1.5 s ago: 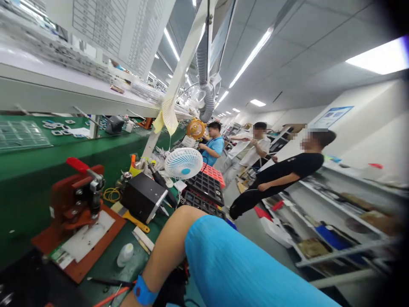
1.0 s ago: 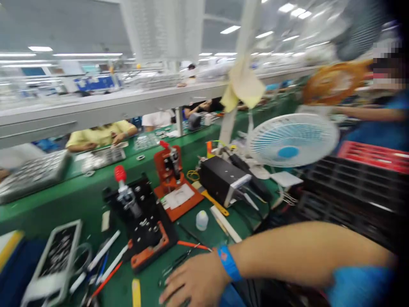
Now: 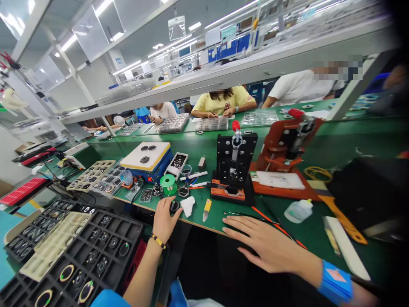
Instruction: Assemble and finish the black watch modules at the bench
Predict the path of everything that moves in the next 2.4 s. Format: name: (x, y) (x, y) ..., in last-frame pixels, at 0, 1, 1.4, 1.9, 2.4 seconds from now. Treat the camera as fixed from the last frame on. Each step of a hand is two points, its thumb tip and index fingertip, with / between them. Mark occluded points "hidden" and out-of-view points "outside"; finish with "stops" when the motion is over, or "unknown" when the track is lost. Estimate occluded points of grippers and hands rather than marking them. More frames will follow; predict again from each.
round black watch module: (174, 206) (181, 208) (190, 225) (209, 259) (218, 268)
left hand: (182, 208)/(177, 198) (172, 204)/(182, 198) (183, 218)/(191, 217) (202, 250)/(208, 250) (213, 257)/(221, 261)
right hand: (243, 247)/(223, 231) (241, 238)/(228, 221) (240, 233)/(232, 220) (213, 260)/(209, 247) (221, 272)/(218, 258)

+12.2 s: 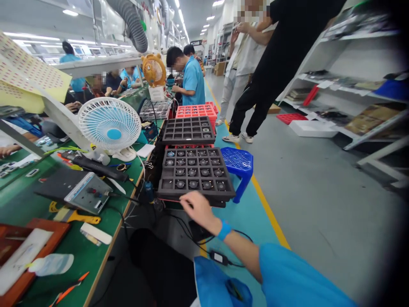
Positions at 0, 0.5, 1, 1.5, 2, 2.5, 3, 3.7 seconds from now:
round black watch module: (194, 184) (192, 184) (178, 208) outside outside outside outside outside
right hand: (183, 205)/(180, 202) (190, 185)/(196, 184) (175, 211)/(177, 203) outside outside outside outside outside

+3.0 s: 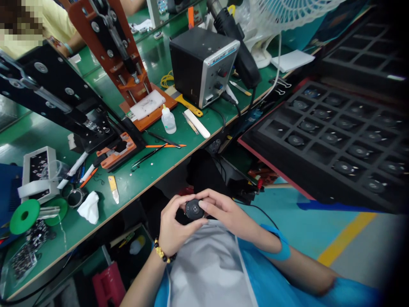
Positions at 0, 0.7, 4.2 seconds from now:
round black watch module: (194, 209) (194, 209) (263, 172)
left hand: (207, 219)/(195, 197) (206, 221)/(195, 197) (268, 175)/(254, 169)
right hand: (199, 202)/(193, 201) (198, 204)/(193, 201) (330, 150)/(326, 145)

